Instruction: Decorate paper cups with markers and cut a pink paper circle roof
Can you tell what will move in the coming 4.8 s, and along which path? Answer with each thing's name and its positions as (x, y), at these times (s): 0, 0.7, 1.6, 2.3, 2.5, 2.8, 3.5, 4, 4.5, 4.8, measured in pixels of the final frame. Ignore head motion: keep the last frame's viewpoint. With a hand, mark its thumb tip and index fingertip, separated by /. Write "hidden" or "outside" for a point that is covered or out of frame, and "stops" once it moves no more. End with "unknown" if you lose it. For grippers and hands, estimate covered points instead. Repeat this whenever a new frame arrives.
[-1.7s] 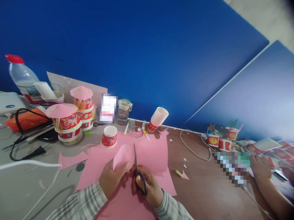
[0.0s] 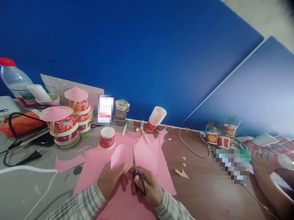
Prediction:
left hand: (128, 164)/(128, 172) (127, 164)/(126, 173) (126, 164)/(126, 175) (126, 164)/(123, 176) (125, 164)/(123, 173) (124, 164)/(122, 174) (126, 165)/(124, 173) stops

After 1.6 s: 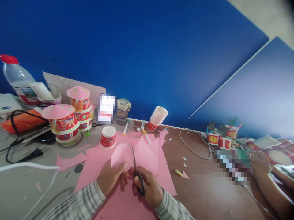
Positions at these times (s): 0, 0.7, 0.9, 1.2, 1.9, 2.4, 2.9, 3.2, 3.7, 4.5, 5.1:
left hand: (127, 163)/(126, 174) (127, 163)/(124, 175) (126, 163)/(124, 172) (125, 163)/(123, 173) (127, 164)/(125, 172) (127, 164)/(125, 172) (128, 164)/(126, 172) (128, 164)/(126, 172) (127, 164)/(125, 169) (126, 164)/(125, 168) (125, 163)/(124, 167)
right hand: (135, 178)/(129, 175) (135, 179)/(130, 176) (135, 179)/(130, 177) (135, 178)/(130, 176) (138, 177)/(131, 176) (138, 177)/(130, 174) (135, 173)/(130, 169) (136, 173)/(129, 169) (134, 172)/(128, 168) stops

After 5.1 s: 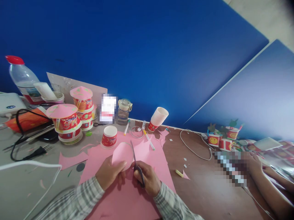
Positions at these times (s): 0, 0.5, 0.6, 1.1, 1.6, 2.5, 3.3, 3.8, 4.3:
left hand: (127, 163)/(126, 166) (126, 163)/(125, 168) (126, 163)/(124, 169) (122, 161)/(117, 170) (120, 161)/(118, 167) (121, 163)/(119, 168) (124, 164)/(121, 169) (122, 163)/(119, 167) (119, 164)/(118, 165)

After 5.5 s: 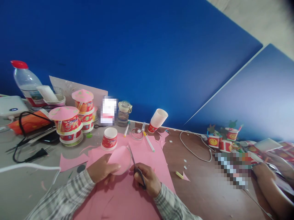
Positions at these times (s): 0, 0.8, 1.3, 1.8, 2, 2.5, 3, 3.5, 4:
pink paper circle: (120, 160) (119, 160) (117, 160) (116, 161) (116, 155) (120, 157) stops
left hand: (120, 167)/(121, 167) (119, 167)/(119, 168) (116, 167)/(115, 169) (115, 166)/(114, 165) (117, 161)/(115, 166) (123, 163)/(121, 172) (123, 165)/(121, 171) (124, 164)/(123, 171) (122, 164)/(120, 169)

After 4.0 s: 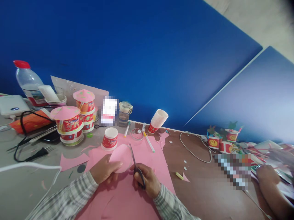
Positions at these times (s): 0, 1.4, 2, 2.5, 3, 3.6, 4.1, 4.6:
black-handled scissors: (136, 167) (136, 167) (136, 167) (136, 167) (135, 167) (136, 167) (138, 165) (146, 159)
pink paper circle: (120, 158) (122, 158) (122, 157) (121, 156) (122, 156) (122, 157) (119, 153) (119, 152)
left hand: (122, 164)/(121, 169) (124, 162)/(122, 173) (124, 163)/(121, 174) (124, 160)/(122, 172) (124, 160)/(123, 173) (126, 161)/(126, 177) (123, 157)/(124, 168) (123, 161)/(119, 168)
right hand: (135, 173)/(130, 170) (135, 173)/(130, 169) (135, 172)/(130, 168) (135, 173)/(130, 169) (134, 174)/(129, 170) (135, 172)/(130, 169) (135, 170)/(132, 165) (142, 167)/(139, 159)

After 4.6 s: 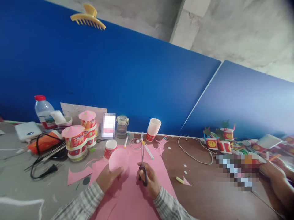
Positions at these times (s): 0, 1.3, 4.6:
black-handled scissors: (142, 164) (147, 161) (134, 171)
left hand: (123, 168)/(120, 175) (118, 161)/(119, 155) (117, 160)/(118, 159)
right hand: (139, 171)/(138, 166) (141, 168)/(143, 160) (132, 175)/(130, 173)

